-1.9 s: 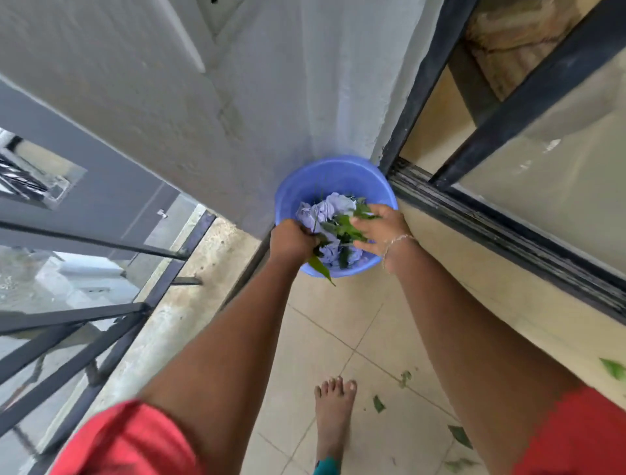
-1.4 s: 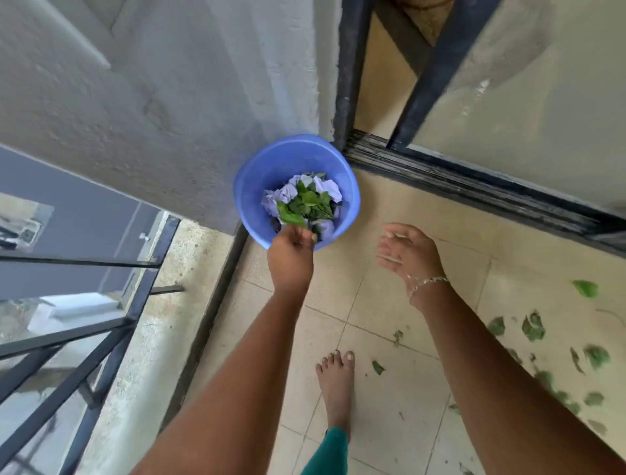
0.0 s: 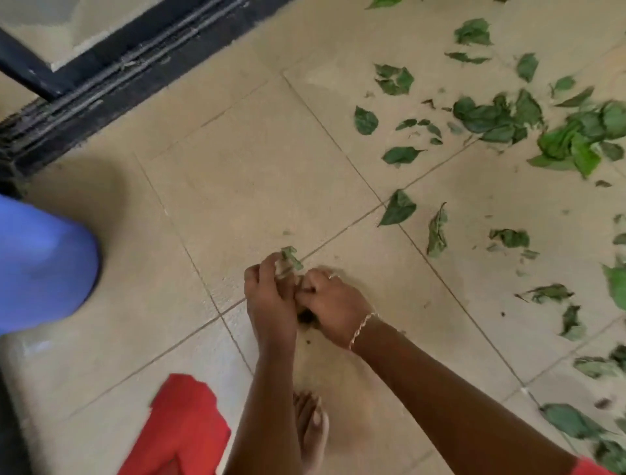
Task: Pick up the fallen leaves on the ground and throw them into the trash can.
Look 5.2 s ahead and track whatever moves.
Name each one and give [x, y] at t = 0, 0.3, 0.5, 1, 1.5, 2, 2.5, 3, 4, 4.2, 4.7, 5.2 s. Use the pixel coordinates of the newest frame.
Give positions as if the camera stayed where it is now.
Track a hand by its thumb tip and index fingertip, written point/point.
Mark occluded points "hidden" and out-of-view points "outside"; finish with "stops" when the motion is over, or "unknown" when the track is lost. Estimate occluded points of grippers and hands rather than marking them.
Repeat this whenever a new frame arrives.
dark green pointed leaf: [398, 208] [398, 208] [393, 214] [392, 196] [108, 146] outside hidden hidden hidden hidden hidden hidden
small leaf scrap: [291, 260] [300, 255] [300, 253] [162, 212] outside hidden hidden hidden hidden hidden hidden hidden
small bunch of crumpled leaves: hidden hidden hidden hidden hidden hidden hidden hidden [502, 252] [548, 266] [570, 311] outside
left hand: [285, 277]/[278, 251] [302, 252]/[296, 232] [288, 258]/[300, 245] [361, 111]/[376, 106] outside outside [72, 172]/[74, 165] [382, 190]/[402, 159] [492, 246]/[509, 239] [526, 269]/[542, 250] [552, 311]/[576, 299] [555, 372]/outside
right hand: [300, 304]/[303, 299] [369, 271]/[364, 270] [410, 225]/[401, 228] [421, 186]/[399, 184] [133, 135]/[104, 135] outside [176, 174]/[162, 176] [451, 228]/[441, 195] [514, 258]/[505, 263] [568, 282]/[558, 273] [581, 324]/[564, 317] outside

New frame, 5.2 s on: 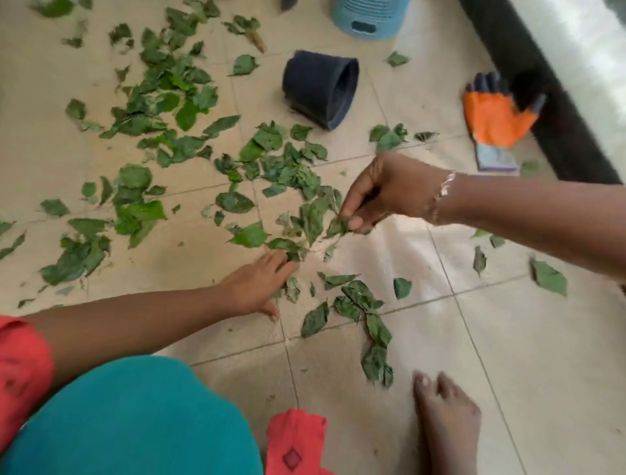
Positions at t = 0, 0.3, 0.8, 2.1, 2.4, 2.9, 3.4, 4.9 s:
small bunch of crumpled leaves: [337, 226] [391, 261] [410, 273] [61, 306] hidden hidden hidden hidden
bunch of dark green leaves: [360, 313] [360, 313] [374, 332] outside hidden hidden hidden hidden
left hand: [284, 313]/[299, 257] [304, 294]/[317, 274] [389, 371]/[375, 283] outside unknown
right hand: [353, 227]/[341, 218] [403, 271]/[399, 265] [424, 281]/[413, 273] [130, 312]/[50, 295] unknown

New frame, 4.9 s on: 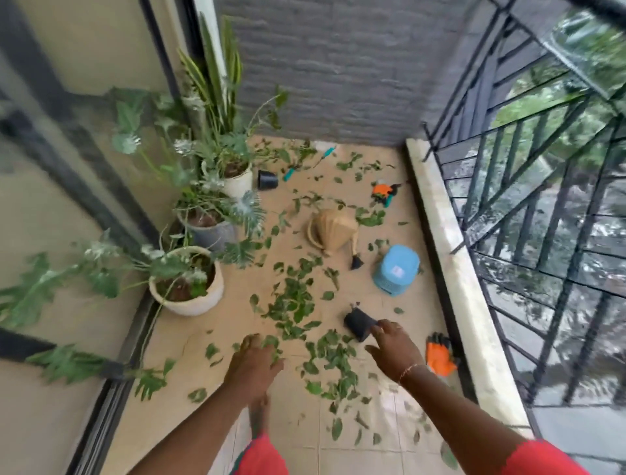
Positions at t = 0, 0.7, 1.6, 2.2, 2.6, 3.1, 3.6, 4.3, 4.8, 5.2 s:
left hand: [286, 355]/[273, 344] [273, 189]/[261, 175] [312, 93]/[307, 88] [336, 63]/[334, 59] [369, 66]/[366, 66] [379, 116]/[375, 117] [373, 159]/[374, 157] [364, 157]/[365, 155] [359, 156]/[359, 152] [355, 155]/[356, 152]
right hand: [365, 344]/[365, 324] [337, 231]/[341, 216] [357, 105]/[361, 103] [375, 83]/[380, 85] [407, 86]/[411, 89] [402, 131]/[403, 133] [391, 166]/[391, 164] [379, 165]/[378, 158] [387, 159]/[388, 152] [364, 164]/[359, 160]

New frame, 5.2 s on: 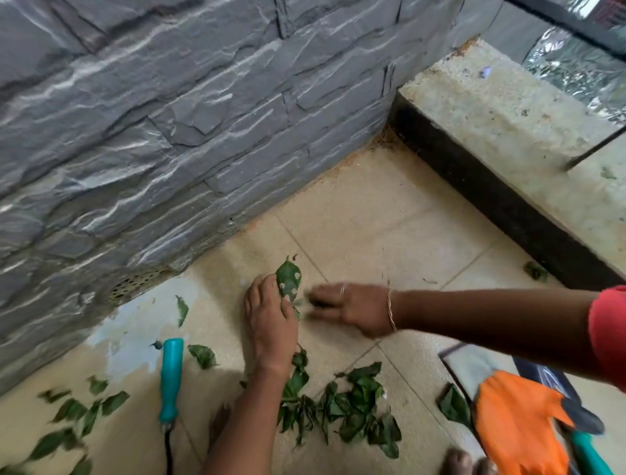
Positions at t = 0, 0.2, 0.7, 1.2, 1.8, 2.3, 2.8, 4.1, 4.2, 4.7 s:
pile of green leaves: [344, 407] [344, 407] [344, 407] [344, 407] [344, 407] [343, 457] [340, 460] outside stops
large lobed leaf: [270, 410] [270, 410] [270, 410] [270, 410] hidden hidden outside hidden hidden outside
green leaf with pale spots: [289, 278] [287, 280] [293, 319] [300, 360] [300, 360] hidden hidden hidden hidden hidden
left hand: [281, 296]/[271, 272] [261, 299]/[251, 278] [221, 309]/[204, 305] [189, 316]/[150, 322] [239, 318]/[207, 325] [314, 373]/[303, 337] [334, 339]/[317, 306] [438, 418]/[456, 377] [457, 415]/[474, 374] [434, 341]/[439, 320]
right hand: [340, 312]/[308, 302] [336, 299]/[297, 286] [295, 361]/[268, 367] [302, 327]/[279, 342] [315, 322]/[291, 335] [363, 431]/[323, 435] [388, 436]/[347, 435] [542, 314]/[503, 277] [537, 335]/[510, 294] [487, 382]/[469, 362]

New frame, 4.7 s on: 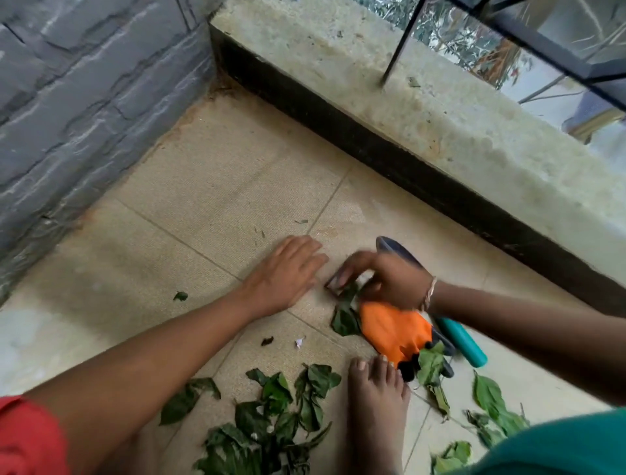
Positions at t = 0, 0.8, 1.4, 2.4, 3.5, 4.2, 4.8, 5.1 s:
pile of green leaves: [272, 421] [272, 421] [272, 421] [267, 438] [276, 425] stops
left hand: [315, 275]/[318, 255] [290, 234]/[292, 221] [290, 226]/[290, 226] [208, 400]/[175, 349] [335, 217]/[347, 194] [449, 330]/[468, 321] [436, 346]/[467, 336] [444, 348]/[481, 334]
right hand: [359, 293]/[343, 282] [346, 337]/[317, 320] [338, 331]/[312, 315] [281, 373]/[226, 378] [340, 288]/[313, 279] [448, 405]/[434, 370] [467, 433]/[456, 391] [454, 405]/[448, 373]

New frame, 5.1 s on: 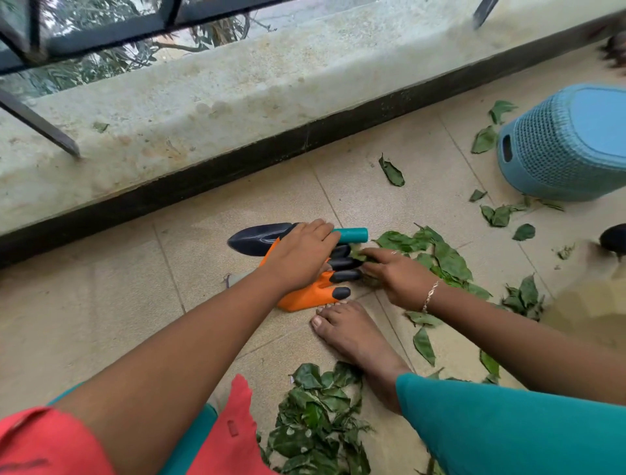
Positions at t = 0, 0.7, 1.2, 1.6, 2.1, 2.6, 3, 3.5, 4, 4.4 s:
pile of green leaves: [316, 419] [316, 419] [316, 419] [316, 419] [316, 419] [316, 419] [316, 419] [296, 448] [442, 422] [435, 406]
narrow curled leaf: [391, 171] [393, 163] [414, 209] [415, 213] [416, 213] [423, 243] hidden hidden hidden hidden
loose cluster of green leaves: [438, 257] [438, 257] [438, 257] [438, 257] [438, 257] [416, 298] [447, 297] [461, 322] stops
left hand: [334, 259]/[343, 224] [381, 187]/[377, 165] [361, 220]/[369, 169] [369, 225]/[369, 167] [372, 228]/[371, 165] [371, 223]/[374, 166] [373, 223]/[371, 174] [394, 298]/[398, 290] [378, 341]/[376, 336] [416, 384]/[413, 374]
right hand: [379, 277]/[361, 262] [408, 201]/[387, 169] [421, 253]/[405, 214] [428, 260]/[406, 217] [433, 261]/[405, 221] [432, 279]/[415, 247] [368, 281]/[388, 241] [310, 396]/[324, 367] [388, 407]/[401, 375] [347, 414]/[357, 392]

